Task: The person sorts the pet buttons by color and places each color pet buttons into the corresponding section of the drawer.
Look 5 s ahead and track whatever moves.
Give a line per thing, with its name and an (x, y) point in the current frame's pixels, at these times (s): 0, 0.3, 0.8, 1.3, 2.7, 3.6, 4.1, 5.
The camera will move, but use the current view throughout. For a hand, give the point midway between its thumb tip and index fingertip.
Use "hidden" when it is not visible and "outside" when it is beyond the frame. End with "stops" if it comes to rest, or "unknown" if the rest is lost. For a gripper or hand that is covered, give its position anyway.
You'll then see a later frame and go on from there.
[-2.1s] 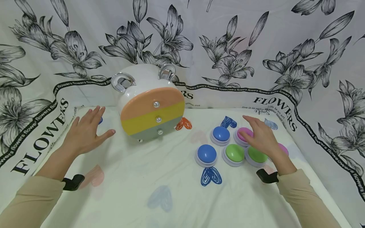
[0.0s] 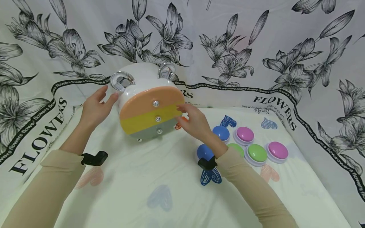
orange drawer with silver knob: (152, 102) (152, 102) (152, 102) (152, 102) (153, 105) (155, 110) (157, 113) (159, 118)
right hand: (172, 112) (163, 109) (152, 106) (149, 104) (155, 107) (159, 114) (162, 121) (165, 130)

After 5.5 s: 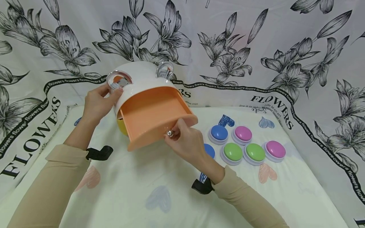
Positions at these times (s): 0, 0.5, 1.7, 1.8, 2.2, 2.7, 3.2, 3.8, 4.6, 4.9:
blue pet button: (209, 151) (209, 151) (209, 151) (209, 151) (209, 151) (205, 154) (204, 154) (207, 151) (214, 132) (216, 125)
right hand: (166, 134) (166, 137) (191, 140) (193, 140) (199, 145) (200, 153) (201, 154) (203, 149) (210, 129) (212, 122)

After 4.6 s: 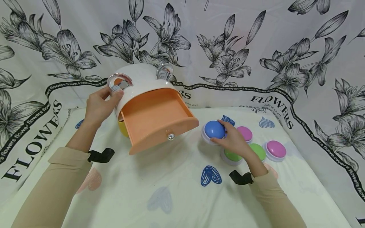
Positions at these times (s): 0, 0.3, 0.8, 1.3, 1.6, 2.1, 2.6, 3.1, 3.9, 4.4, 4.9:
blue pet button: (214, 131) (215, 124) (215, 110) (206, 100) (197, 97) (177, 98) (157, 106) (142, 114) (138, 118) (139, 119) (142, 118)
right hand: (211, 130) (212, 122) (212, 109) (203, 99) (193, 95) (173, 96) (152, 104) (137, 111) (133, 116) (133, 116) (134, 110)

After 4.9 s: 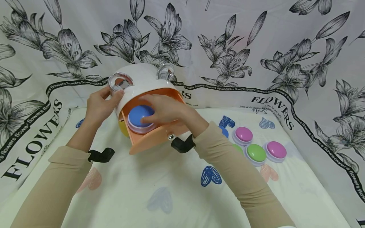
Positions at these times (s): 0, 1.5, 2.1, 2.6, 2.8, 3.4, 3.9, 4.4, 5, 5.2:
blue pet button: (224, 132) (224, 132) (224, 132) (224, 132) (224, 132) (220, 134) (220, 134) (220, 134) (219, 129) (219, 125)
right hand: (135, 110) (201, 101) (216, 118) (217, 127) (217, 130) (217, 133) (217, 133) (217, 134) (215, 127) (215, 124)

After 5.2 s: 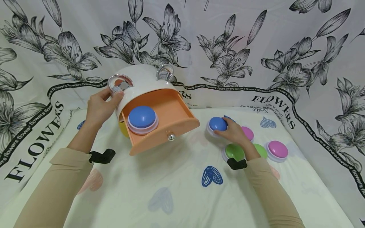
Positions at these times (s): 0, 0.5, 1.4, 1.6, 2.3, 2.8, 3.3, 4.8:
blue pet button: (217, 125) (217, 117) (208, 101) (205, 98) (191, 97) (180, 100) (174, 104) (170, 109)
right hand: (215, 124) (214, 115) (205, 100) (203, 97) (187, 96) (176, 99) (169, 102) (165, 107)

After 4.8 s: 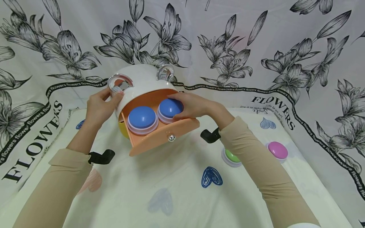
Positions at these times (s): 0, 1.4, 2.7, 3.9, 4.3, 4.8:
orange drawer with silver knob: (161, 125) (161, 125) (161, 125) (161, 124) (158, 120) (156, 115)
right hand: (165, 107) (180, 105) (170, 141) (167, 136) (166, 129) (160, 122)

